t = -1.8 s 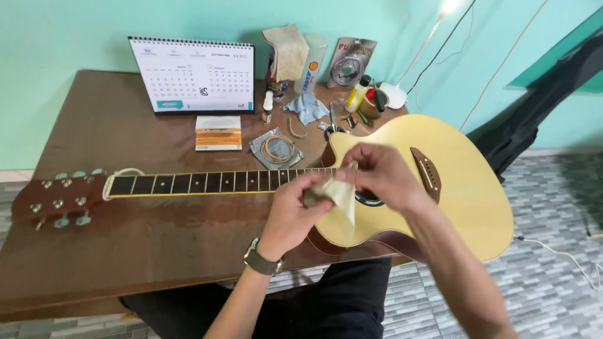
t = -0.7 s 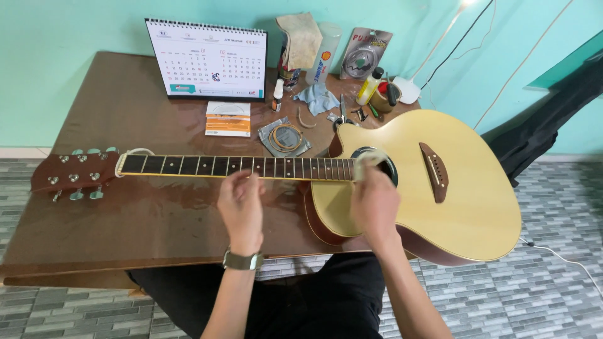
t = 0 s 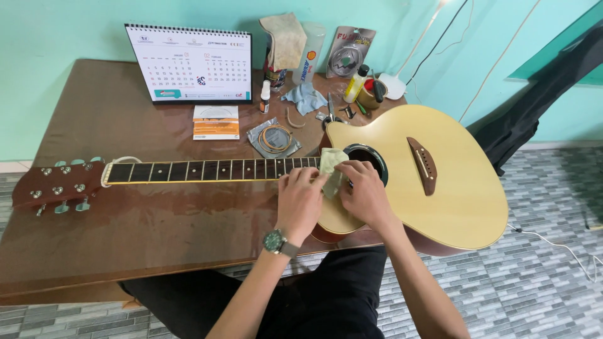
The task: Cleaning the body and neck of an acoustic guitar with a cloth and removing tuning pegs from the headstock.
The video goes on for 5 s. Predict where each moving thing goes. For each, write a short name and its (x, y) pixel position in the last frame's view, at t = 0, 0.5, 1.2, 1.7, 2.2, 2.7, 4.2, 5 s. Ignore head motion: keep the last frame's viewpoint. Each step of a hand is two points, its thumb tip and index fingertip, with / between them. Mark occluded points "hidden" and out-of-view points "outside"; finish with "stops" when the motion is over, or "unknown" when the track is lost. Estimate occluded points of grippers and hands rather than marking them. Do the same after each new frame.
pale yellow cleaning cloth: (331, 167) (332, 168) (334, 187) (322, 179) (306, 177) (141, 180) hidden (81, 179)
left hand: (319, 194)/(325, 177) (327, 172)/(324, 174) (318, 182)/(325, 175) (234, 178)/(213, 173) (122, 194)/(148, 189) (98, 217)/(142, 185) (2, 203)/(16, 201) (1, 201)/(6, 193)
right hand: (345, 186)/(338, 169) (333, 191)/(333, 168) (353, 164)/(346, 156) (334, 183)/(330, 164) (279, 204)/(306, 160) (73, 220)/(104, 163) (181, 188)/(157, 167) (75, 222)/(75, 186)

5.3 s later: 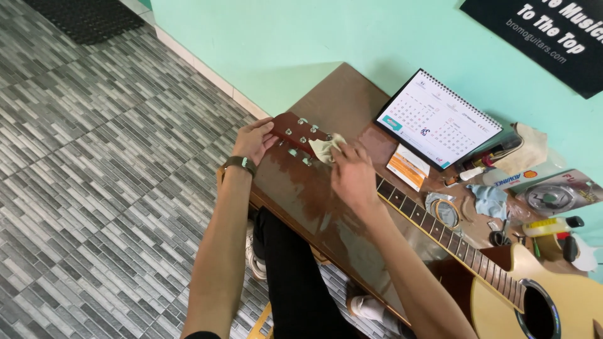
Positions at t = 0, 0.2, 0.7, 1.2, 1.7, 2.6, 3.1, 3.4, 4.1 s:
pale yellow cleaning cloth: (326, 148) (319, 137) (311, 137) (316, 147) (300, 124) (272, 123) (277, 125) (275, 125) (301, 132)
left hand: (275, 121)/(274, 118) (275, 121)/(275, 118) (276, 123)/(275, 119) (277, 124)/(277, 120) (275, 123)/(277, 120) (248, 111)/(261, 126) (247, 112)/(278, 122) (247, 114)/(276, 124) (271, 125)/(275, 122)
right hand: (334, 167)/(331, 149) (336, 136)/(334, 132) (313, 154)/(311, 141) (326, 157)/(323, 150) (281, 141)/(301, 131) (259, 143)/(281, 126) (276, 137)/(280, 126) (275, 137)/(276, 123) (289, 150)/(294, 138)

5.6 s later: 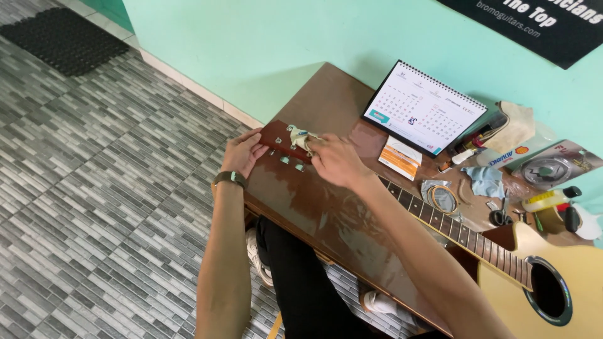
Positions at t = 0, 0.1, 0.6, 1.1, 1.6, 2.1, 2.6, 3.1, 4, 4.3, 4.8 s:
pale yellow cleaning cloth: (300, 137) (304, 141) (320, 132) (312, 148) (300, 146) (323, 135) (301, 138) (291, 115) (273, 125) (267, 128) (262, 132)
left hand: (261, 135)/(263, 130) (260, 134)/(263, 131) (260, 135)/(262, 131) (259, 135)/(262, 131) (260, 136)/(262, 132) (261, 135)/(263, 131) (261, 136)/(262, 131) (261, 135)/(263, 131) (257, 127)/(264, 128) (230, 125)/(261, 130) (263, 138)/(255, 129)
right hand: (316, 158)/(311, 152) (322, 147)/(314, 146) (321, 137)/(324, 140) (311, 170)/(315, 156) (310, 165)/(305, 164) (314, 160)/(307, 156) (304, 152)/(298, 141) (290, 119)/(287, 112) (281, 130)/(280, 127) (264, 152)/(261, 152) (273, 128)/(264, 130)

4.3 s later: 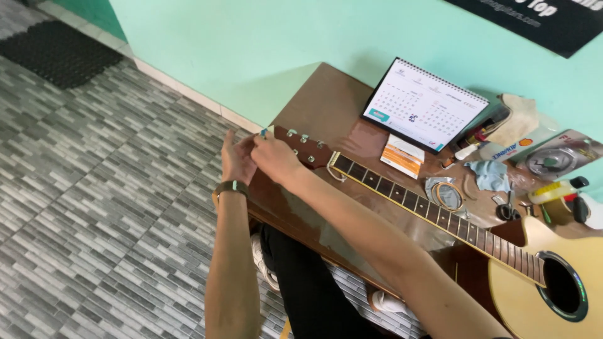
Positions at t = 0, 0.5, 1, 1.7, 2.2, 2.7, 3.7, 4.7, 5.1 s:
pale yellow cleaning cloth: (266, 133) (260, 136) (298, 133) (310, 174) (302, 141) (283, 139) (276, 139) (273, 125) (255, 132)
left hand: (229, 131)/(259, 135) (263, 143)/(253, 134) (263, 141)/(254, 133) (265, 140)/(255, 132) (263, 141)/(254, 132) (257, 139)/(259, 135) (258, 140)/(259, 136) (258, 141)/(261, 136) (227, 128)/(261, 133)
right hand: (264, 156)/(261, 157) (271, 132)/(263, 134) (303, 135)/(295, 135) (314, 187)/(311, 192) (306, 154)/(305, 155) (277, 154)/(275, 156) (278, 147)/(274, 140) (279, 125)/(276, 125) (266, 148)/(266, 146)

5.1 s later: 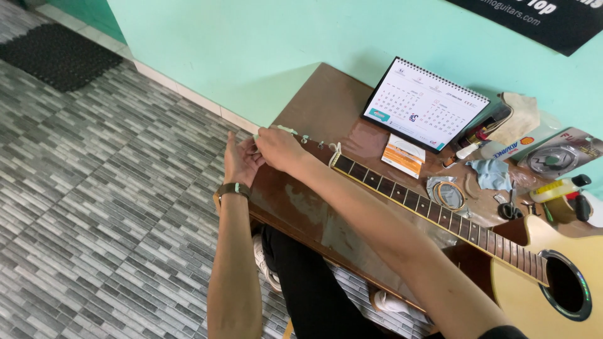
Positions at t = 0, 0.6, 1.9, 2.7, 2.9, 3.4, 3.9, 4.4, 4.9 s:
pale yellow cleaning cloth: (258, 135) (285, 127) (298, 143) (322, 150) (326, 147) (409, 193) (347, 159) (477, 214) (377, 174)
left hand: (230, 131)/(263, 136) (265, 141)/(245, 133) (267, 142)/(251, 133) (264, 142)/(260, 136) stops
right hand: (268, 150)/(268, 148) (294, 131)/(291, 134) (306, 157)/(307, 160) (333, 157)/(333, 157) (318, 172)/(314, 157) (405, 208)/(413, 196) (316, 179)/(344, 155) (444, 230)/(478, 217) (323, 184)/(355, 160)

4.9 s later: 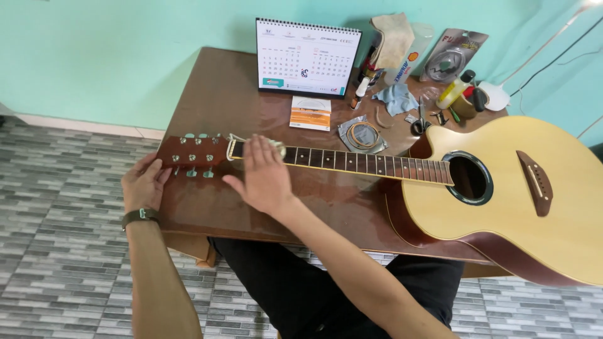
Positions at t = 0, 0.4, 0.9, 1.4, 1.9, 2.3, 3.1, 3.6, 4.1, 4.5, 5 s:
pale yellow cleaning cloth: (273, 149) (271, 159) (298, 141) (312, 153) (320, 166) (330, 161) (312, 161) (378, 166) (373, 163) (373, 164) (395, 164)
left hand: (159, 161)/(155, 154) (158, 159)/(156, 153) (158, 159)/(156, 153) (163, 160)/(158, 154) (323, 173)/(307, 123) (309, 135)/(313, 128) (245, 148)/(246, 156) (241, 150)/(238, 155) stops
right hand: (222, 180)/(247, 142) (284, 143)/(276, 132) (301, 118)/(308, 128) (309, 147)/(319, 145) (301, 144)/(322, 153) (326, 148)/(328, 139) (259, 185)/(279, 148) (352, 186)/(385, 152) (331, 200)/(364, 160) (335, 206)/(361, 166) (364, 186)/(396, 153)

